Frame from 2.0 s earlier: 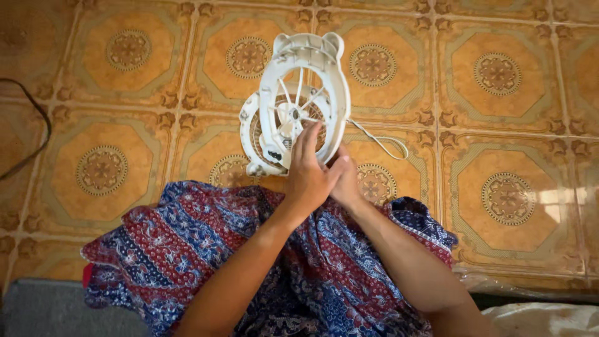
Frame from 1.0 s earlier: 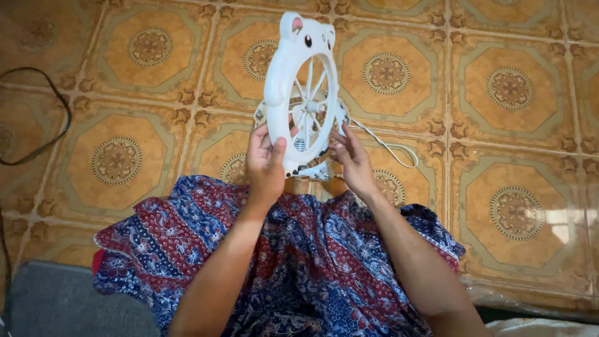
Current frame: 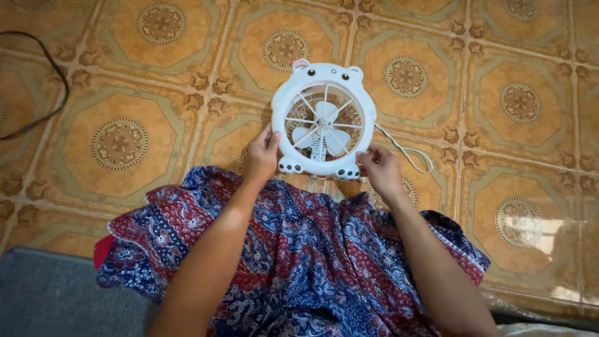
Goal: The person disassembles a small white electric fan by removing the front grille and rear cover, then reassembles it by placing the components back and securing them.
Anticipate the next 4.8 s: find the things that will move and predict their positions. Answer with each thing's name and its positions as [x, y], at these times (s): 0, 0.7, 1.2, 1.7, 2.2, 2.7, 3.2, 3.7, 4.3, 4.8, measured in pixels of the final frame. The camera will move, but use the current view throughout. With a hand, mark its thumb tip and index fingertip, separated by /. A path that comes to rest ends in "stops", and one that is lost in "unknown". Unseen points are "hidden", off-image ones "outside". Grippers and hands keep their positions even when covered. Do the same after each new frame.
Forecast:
white bear-faced front fan grille: [324, 120] [321, 125] [322, 125] [322, 126] [323, 126] [324, 127] [323, 129] [319, 130] [312, 126] [315, 130]
white fan body with blades and rear cage: [321, 130] [321, 130] [321, 130] [321, 130] [321, 130] [319, 133] [319, 136] [316, 130] [307, 97] [306, 90]
left hand: [278, 133]/[278, 124] [276, 138]/[272, 128] [278, 138]/[275, 128] [278, 139]/[274, 132] [280, 138]/[273, 130] [290, 143]/[282, 132] [288, 145]/[278, 131] [283, 142]/[272, 136] [297, 84]/[282, 79] [302, 85]/[286, 92]
right hand: [358, 152]/[361, 150] [352, 159]/[358, 151] [352, 160]/[358, 150] [353, 159]/[357, 151] [354, 159]/[360, 150] [353, 156]/[362, 145] [354, 158]/[362, 150] [353, 154]/[354, 154] [342, 93]/[357, 95] [336, 91]/[354, 103]

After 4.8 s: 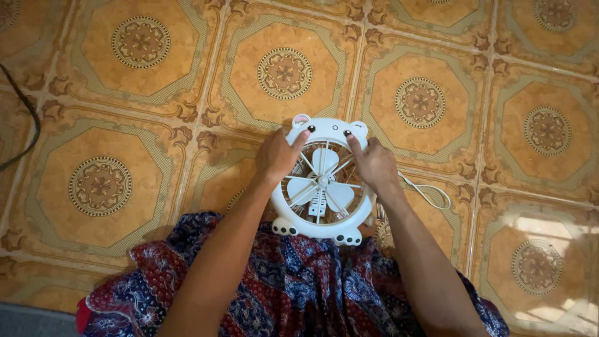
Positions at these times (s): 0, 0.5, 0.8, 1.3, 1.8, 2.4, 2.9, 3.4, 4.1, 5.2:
white bear-faced front fan grille: [323, 181] [323, 190] [323, 192] [321, 177] [322, 170] [323, 165] [325, 161] [340, 147] [320, 145] [257, 147]
white fan body with blades and rear cage: [321, 183] [322, 191] [322, 194] [320, 183] [321, 177] [321, 173] [324, 169] [346, 154] [349, 153] [293, 150]
left hand: [309, 132]/[289, 133] [321, 134]/[304, 134] [316, 134]/[292, 126] [283, 175]/[268, 178] [286, 174]/[269, 181] [280, 167]/[275, 175] [282, 170]/[280, 172] [307, 181]/[302, 165] [322, 171]/[316, 147] [247, 162]/[243, 143]
right hand: [350, 137]/[368, 146] [336, 135]/[368, 129] [341, 137]/[375, 125] [349, 186]/[389, 173] [348, 185]/[381, 170] [357, 180]/[363, 183] [357, 180]/[367, 180] [359, 167]/[385, 167] [322, 175]/[350, 168] [355, 178]/[353, 171]

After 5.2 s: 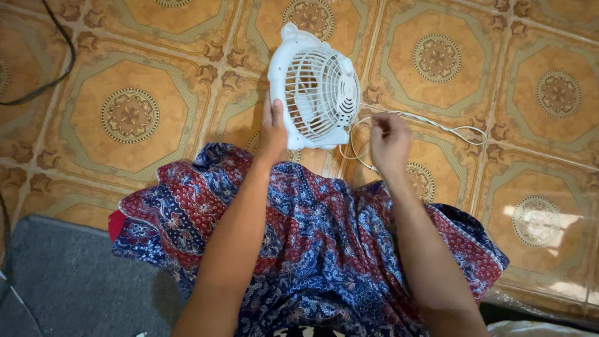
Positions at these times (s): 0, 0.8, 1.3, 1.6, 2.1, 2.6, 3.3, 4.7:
white bear-faced front fan grille: [285, 89] [301, 99] [307, 102] [308, 103] [317, 112] [317, 113] [302, 99] [302, 93]
white fan body with blades and rear cage: [320, 94] [321, 102] [324, 103] [325, 102] [339, 103] [339, 104] [336, 98] [340, 94]
left hand: [276, 101]/[272, 87] [274, 115]/[275, 105] [279, 116]/[280, 108] [286, 125]/[273, 112] [315, 146]/[315, 143] [294, 112]/[299, 111] [302, 121]/[289, 105] [302, 122]/[283, 104]
right hand: [377, 125]/[376, 118] [389, 147]/[399, 149] [409, 152]/[396, 153] [414, 142]/[408, 141] [352, 142]/[354, 135] [344, 150]/[344, 144] [344, 154]/[351, 147] [334, 152]/[337, 148]

